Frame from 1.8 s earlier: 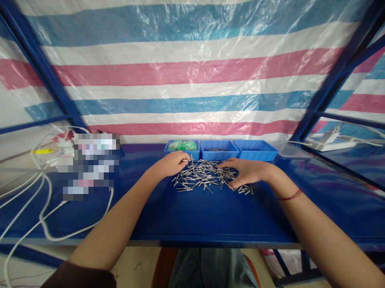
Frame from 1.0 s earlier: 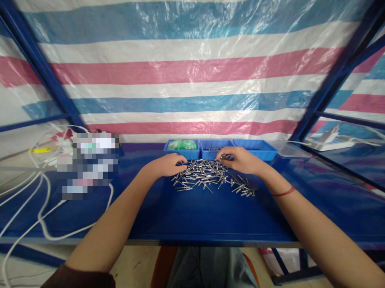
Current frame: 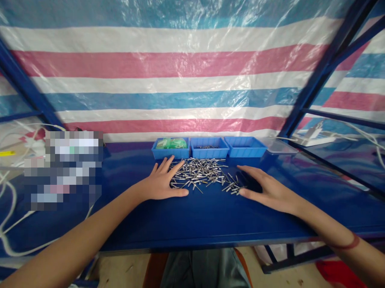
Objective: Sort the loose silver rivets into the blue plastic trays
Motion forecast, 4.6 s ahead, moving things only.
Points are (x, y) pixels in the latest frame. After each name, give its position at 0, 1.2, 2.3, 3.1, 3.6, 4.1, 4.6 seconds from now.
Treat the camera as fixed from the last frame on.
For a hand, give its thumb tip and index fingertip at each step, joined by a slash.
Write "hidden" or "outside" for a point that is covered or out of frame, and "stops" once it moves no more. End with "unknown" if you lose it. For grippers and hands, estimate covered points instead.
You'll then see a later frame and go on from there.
pile of silver rivets: (202, 173) (212, 174) (205, 179) stops
silver rivet: hidden hidden hidden (199, 151) (204, 134) hidden hidden
left hand: (185, 193)/(183, 162) (207, 189)/(200, 160) (196, 150)/(200, 151) (195, 153)/(198, 150) (194, 155)/(196, 149) (188, 155)/(193, 152) (196, 154)/(197, 153)
right hand: (240, 191)/(237, 168) (244, 194)/(239, 191) (208, 163)/(202, 165) (199, 156)/(201, 151) (207, 138)/(207, 138) (207, 169)/(204, 172) (198, 155)/(198, 151)

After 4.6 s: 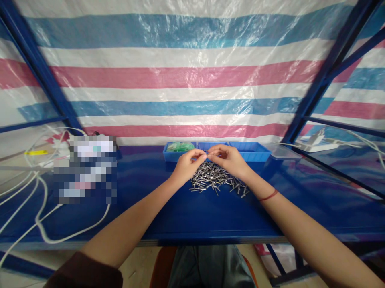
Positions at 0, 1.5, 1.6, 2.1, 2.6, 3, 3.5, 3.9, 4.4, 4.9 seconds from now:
pile of silver rivets: (217, 178) (217, 178) (219, 177) (216, 175) (219, 171) (224, 174) (212, 174) stops
left hand: (206, 157)/(206, 156) (216, 188)/(207, 164) unknown
right hand: (208, 157)/(208, 154) (224, 175)/(220, 154) (230, 195)/(225, 165) (220, 187)/(214, 176) (227, 173)/(224, 171) (219, 166)/(215, 166) (227, 179)/(227, 184) (225, 176)/(224, 181) (223, 173)/(223, 177) (212, 163)/(214, 166)

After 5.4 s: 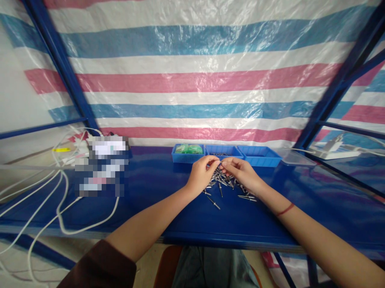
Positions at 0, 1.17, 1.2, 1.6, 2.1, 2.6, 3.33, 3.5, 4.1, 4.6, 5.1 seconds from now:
pile of silver rivets: (225, 181) (228, 176) (228, 178) (229, 180) (228, 178) (227, 177) (234, 181) stops
silver rivet: hidden hidden hidden hidden hidden hidden (220, 162) (220, 161) (220, 157) (243, 141) hidden
left hand: (218, 162)/(220, 162) (221, 185)/(219, 171) (223, 186)/(221, 173) (227, 187)/(231, 185) (216, 194)/(212, 167) (229, 193)/(226, 164) (218, 166)/(218, 163) (217, 162)/(217, 161) (215, 159)/(216, 157) (216, 169)/(218, 166) (213, 170)/(219, 171)
right hand: (221, 164)/(221, 166) (233, 182)/(233, 163) (233, 187)/(233, 164) (230, 190)/(225, 182) (246, 188)/(244, 170) (225, 184)/(223, 178) (224, 165)/(219, 162) (221, 165)/(217, 160) (221, 161)/(223, 161) (247, 143)/(247, 147) (221, 175)/(219, 175)

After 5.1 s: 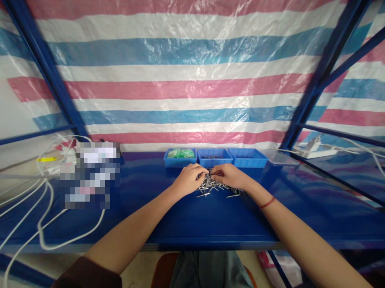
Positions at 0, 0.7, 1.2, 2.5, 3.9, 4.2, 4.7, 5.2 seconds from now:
left hand: (204, 174)/(209, 174) (206, 165)/(206, 165) (204, 163)/(204, 164) (203, 171)/(202, 159) (204, 162)/(204, 161) (205, 164)/(204, 163) (210, 179)/(210, 173) (211, 183)/(210, 175)
right hand: (212, 178)/(210, 178) (210, 163)/(211, 165) (209, 162)/(208, 163) (206, 183)/(205, 182) (209, 164)/(208, 163) (211, 162)/(210, 164) (240, 151)/(239, 148) (213, 175)/(206, 175)

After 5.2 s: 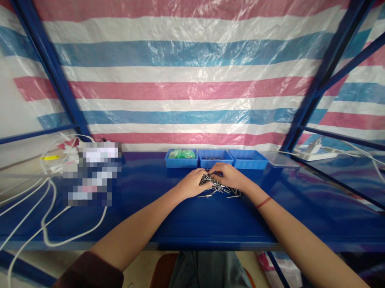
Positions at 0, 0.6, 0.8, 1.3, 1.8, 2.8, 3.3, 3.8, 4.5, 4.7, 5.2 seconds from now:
silver rivet: hidden (207, 168) (208, 167) (208, 166) (241, 149) hidden hidden hidden hidden hidden hidden
left hand: (212, 184)/(210, 176) (210, 171)/(210, 175) (209, 171)/(210, 173) (207, 168)/(205, 168) (204, 171)/(207, 169) (210, 180)/(211, 174) (209, 169)/(210, 168) (206, 165)/(207, 165) (211, 182)/(211, 182) (208, 178)/(209, 180) (207, 168)/(208, 169)
right hand: (214, 176)/(207, 176) (209, 169)/(207, 168) (208, 168)/(208, 167) (209, 168)/(207, 169) (243, 151)/(245, 152) (219, 172)/(219, 176) (213, 170)/(210, 172) (212, 165)/(211, 165) (239, 152)/(239, 150) (222, 167)/(221, 170) (212, 169)/(212, 171)

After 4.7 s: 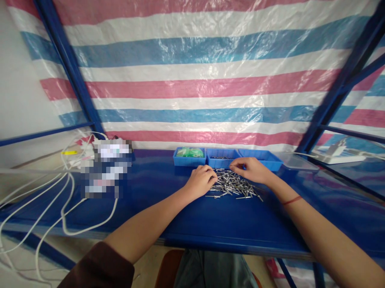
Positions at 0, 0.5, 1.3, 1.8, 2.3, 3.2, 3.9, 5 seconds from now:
silver rivet: hidden (219, 167) (220, 163) (219, 167) (223, 157) hidden hidden hidden
left hand: (217, 178)/(217, 179) (216, 168)/(217, 169) (218, 168)/(220, 167) (221, 172)/(223, 171) (221, 173)/(220, 163) (226, 192)/(224, 189) (221, 174)/(222, 178) (219, 170)/(219, 170)
right hand: (231, 167)/(231, 170) (222, 168)/(221, 170) (222, 164)/(222, 166) (220, 167)/(221, 167) (229, 161)/(228, 164) (231, 166)/(230, 170) (223, 175)/(221, 177) (220, 170)/(220, 172)

